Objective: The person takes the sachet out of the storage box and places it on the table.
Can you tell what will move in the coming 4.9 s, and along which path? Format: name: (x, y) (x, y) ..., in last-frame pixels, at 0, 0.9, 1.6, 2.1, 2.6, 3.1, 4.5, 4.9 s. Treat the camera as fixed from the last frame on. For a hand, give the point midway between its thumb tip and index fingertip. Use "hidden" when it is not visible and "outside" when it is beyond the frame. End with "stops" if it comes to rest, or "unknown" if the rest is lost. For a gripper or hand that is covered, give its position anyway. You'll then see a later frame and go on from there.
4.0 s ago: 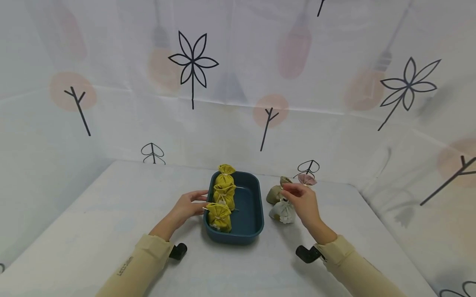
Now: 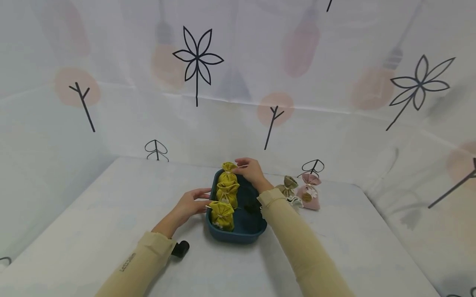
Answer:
yellow drawstring sachet: (228, 175) (227, 177) (229, 176) (233, 174) (240, 175) (247, 179) (274, 201) (285, 211)
right hand: (240, 166) (236, 170) (239, 166) (246, 161) (254, 161) (261, 164) (294, 188) (305, 197)

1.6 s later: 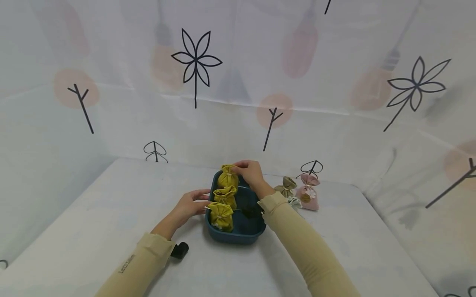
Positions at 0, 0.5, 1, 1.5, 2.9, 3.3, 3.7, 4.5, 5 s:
yellow drawstring sachet: (228, 177) (232, 175) (239, 177) (246, 181) (273, 203) (284, 212) (295, 220) (313, 223) (315, 217)
right hand: (238, 167) (245, 163) (253, 162) (260, 165) (292, 189) (303, 198) (315, 207) (333, 210) (334, 203)

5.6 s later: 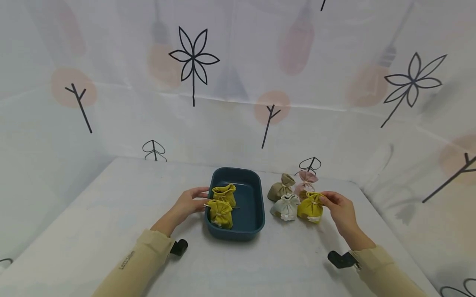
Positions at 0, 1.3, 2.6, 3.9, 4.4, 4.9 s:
right hand: (329, 195) (332, 200) (303, 196) (275, 187) (268, 181) (260, 179)

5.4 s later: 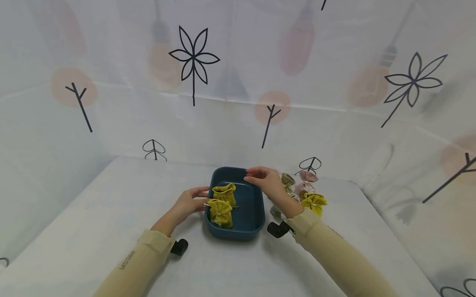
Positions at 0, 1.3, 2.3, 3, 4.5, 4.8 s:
yellow drawstring sachet: (225, 194) (225, 195) (226, 193) (231, 187) (256, 204) (264, 210)
right hand: (252, 175) (233, 188) (237, 181) (244, 170) (276, 188) (284, 195)

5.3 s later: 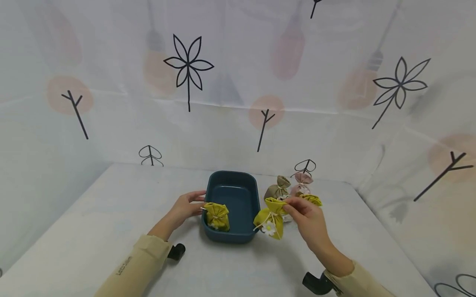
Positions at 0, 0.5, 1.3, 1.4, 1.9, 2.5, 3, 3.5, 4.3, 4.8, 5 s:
yellow drawstring sachet: (270, 220) (278, 223) (286, 227) (285, 226) (285, 228) (281, 231) stops
right hand: (290, 205) (301, 208) (306, 212) (305, 212) (305, 213) (305, 211) (301, 208) (292, 206) (271, 206) (260, 202) (256, 199)

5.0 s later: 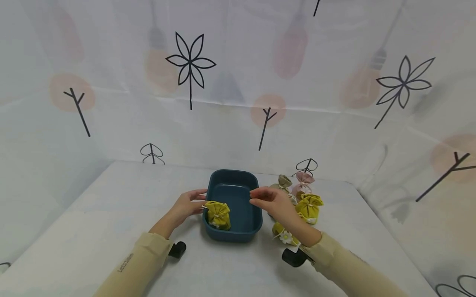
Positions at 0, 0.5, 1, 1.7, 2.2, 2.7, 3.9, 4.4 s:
yellow drawstring sachet: (219, 215) (219, 215) (219, 215) (218, 215) (219, 213) (221, 208) (234, 205) (245, 210)
right hand: (257, 198) (247, 192) (237, 192) (225, 205) (226, 203) (230, 194) (249, 187) (263, 191)

